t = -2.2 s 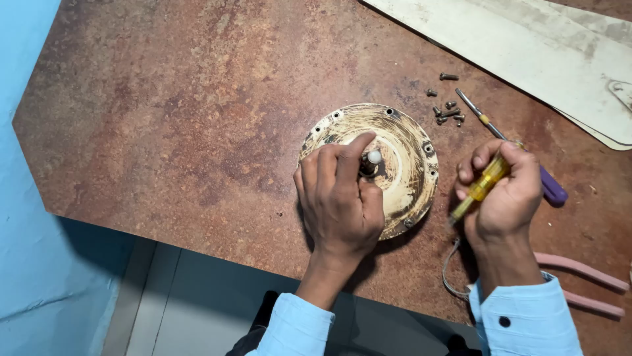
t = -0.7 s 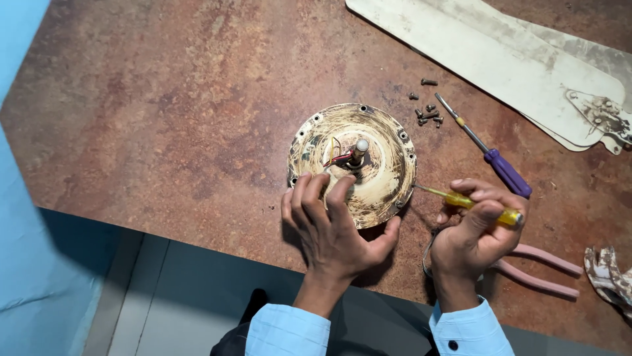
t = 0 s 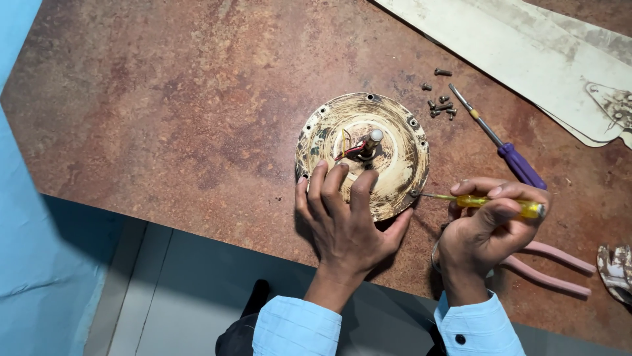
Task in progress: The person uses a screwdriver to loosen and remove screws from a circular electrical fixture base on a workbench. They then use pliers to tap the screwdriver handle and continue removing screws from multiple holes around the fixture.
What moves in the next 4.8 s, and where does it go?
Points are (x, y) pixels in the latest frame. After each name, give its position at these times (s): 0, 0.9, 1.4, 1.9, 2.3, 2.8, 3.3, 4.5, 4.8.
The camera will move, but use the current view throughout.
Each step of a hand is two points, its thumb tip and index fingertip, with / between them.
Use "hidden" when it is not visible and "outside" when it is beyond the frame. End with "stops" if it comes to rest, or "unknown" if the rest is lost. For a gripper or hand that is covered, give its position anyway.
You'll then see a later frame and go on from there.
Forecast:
yellow screwdriver: (481, 202) (469, 205) (464, 206) (464, 202) (451, 189) (451, 186) (456, 177) (459, 189) (455, 189)
small metal screw: (413, 194) (405, 191) (402, 188) (405, 185) (401, 182) (404, 185) (404, 195) stops
left hand: (408, 210)/(373, 174) (414, 205)/(372, 170) (411, 204)/(372, 170) (419, 200)/(373, 169) (416, 198)/(370, 168) (416, 198)/(371, 170) (421, 206)/(376, 173) stops
right hand: (507, 206)/(497, 196) (488, 210)/(487, 195) (477, 213)/(480, 198) (466, 201)/(470, 187) (433, 183)/(509, 167) (435, 193)/(485, 186) (433, 186)/(479, 172) (457, 187)/(500, 185) (450, 190)/(498, 189)

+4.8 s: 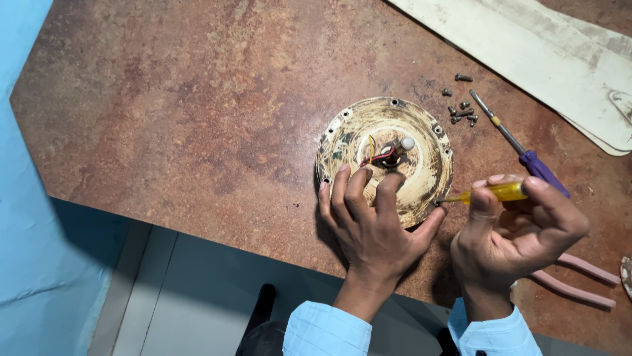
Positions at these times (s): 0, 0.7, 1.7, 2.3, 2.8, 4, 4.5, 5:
yellow screwdriver: (484, 195) (484, 194) (482, 191) (479, 188) (483, 193) (484, 184) (514, 181) (505, 186)
right hand: (478, 196)/(530, 196) (486, 199)/(530, 191) (476, 192)/(522, 180) (483, 189)/(522, 178) (475, 189)/(523, 185) (486, 188)/(538, 169) (509, 181)/(574, 156) (493, 182)/(553, 178)

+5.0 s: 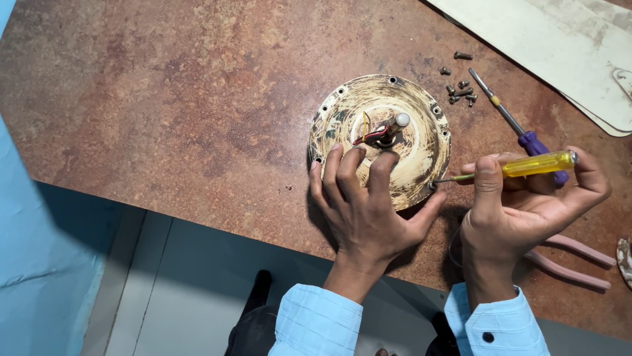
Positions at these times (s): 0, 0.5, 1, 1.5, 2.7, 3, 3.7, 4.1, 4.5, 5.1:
yellow screwdriver: (506, 170) (504, 175) (502, 176) (522, 182) (498, 179) (509, 184) (501, 175) (499, 177) stops
left hand: (439, 195)/(392, 158) (428, 187)/(390, 157) (428, 187)/(389, 157) (425, 185)/(392, 157) (425, 184)/(391, 155) (425, 184)/(390, 156) (431, 193)/(391, 154) stops
right hand: (493, 166)/(557, 162) (484, 168)/(551, 166) (485, 170)/(550, 169) (503, 169)/(567, 169) (483, 163)/(526, 164) (494, 169)/(536, 163) (482, 167)/(548, 147) (474, 170)/(531, 159) (478, 170)/(530, 169) (477, 175)/(529, 166)

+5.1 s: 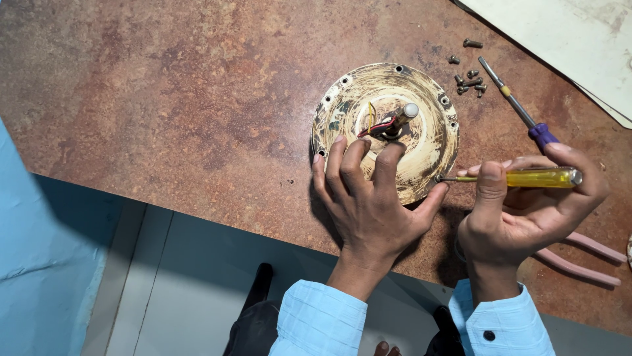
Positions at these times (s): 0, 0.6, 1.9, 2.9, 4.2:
yellow screwdriver: (512, 178) (504, 173) (496, 161) (505, 163) (496, 168)
right hand: (489, 171)/(547, 162) (481, 166)/(574, 155) (491, 162)/(551, 138) (489, 163)/(567, 153) (478, 164)/(542, 158)

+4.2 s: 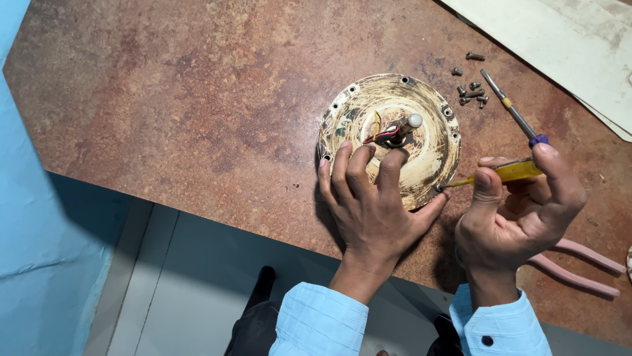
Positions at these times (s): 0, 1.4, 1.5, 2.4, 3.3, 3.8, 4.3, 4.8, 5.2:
yellow screwdriver: (496, 174) (500, 175) (500, 175) (495, 162) (495, 169) (502, 162) (507, 169) stops
right hand: (479, 170)/(540, 165) (480, 176)/(545, 168) (478, 174)/(543, 167) (490, 165)/(552, 145) (471, 168)/(545, 159) (488, 172)/(561, 154) (496, 176)/(573, 164) (498, 175)/(578, 166) (488, 174)/(564, 168)

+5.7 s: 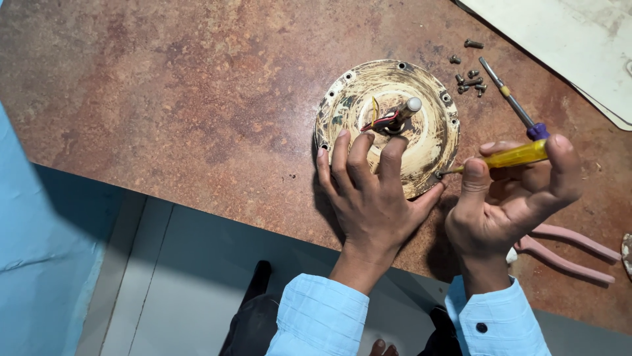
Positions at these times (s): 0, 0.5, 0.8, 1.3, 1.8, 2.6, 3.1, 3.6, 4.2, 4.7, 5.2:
yellow screwdriver: (496, 160) (493, 160) (503, 165) (494, 164) (487, 166) (485, 155) (488, 152) (496, 157) (511, 155) (491, 152) (495, 154)
left hand: (438, 181)/(398, 143) (440, 187)/(404, 149) (376, 150)/(334, 131) (352, 154)/(326, 128) (358, 153)/(326, 129) (372, 151)/(328, 127) (351, 152)/(321, 127) (440, 194)/(420, 169) (429, 186)/(416, 176) (433, 184)/(415, 181) (433, 184)/(421, 178)
right hand: (474, 166)/(547, 155) (490, 163)/(542, 145) (497, 160)/(563, 147) (484, 164)/(547, 147) (465, 165)/(532, 147) (480, 158)/(533, 138) (468, 156)/(530, 136) (488, 148)/(553, 130) (527, 153)/(577, 127) (508, 145)/(543, 117) (513, 144)/(549, 125)

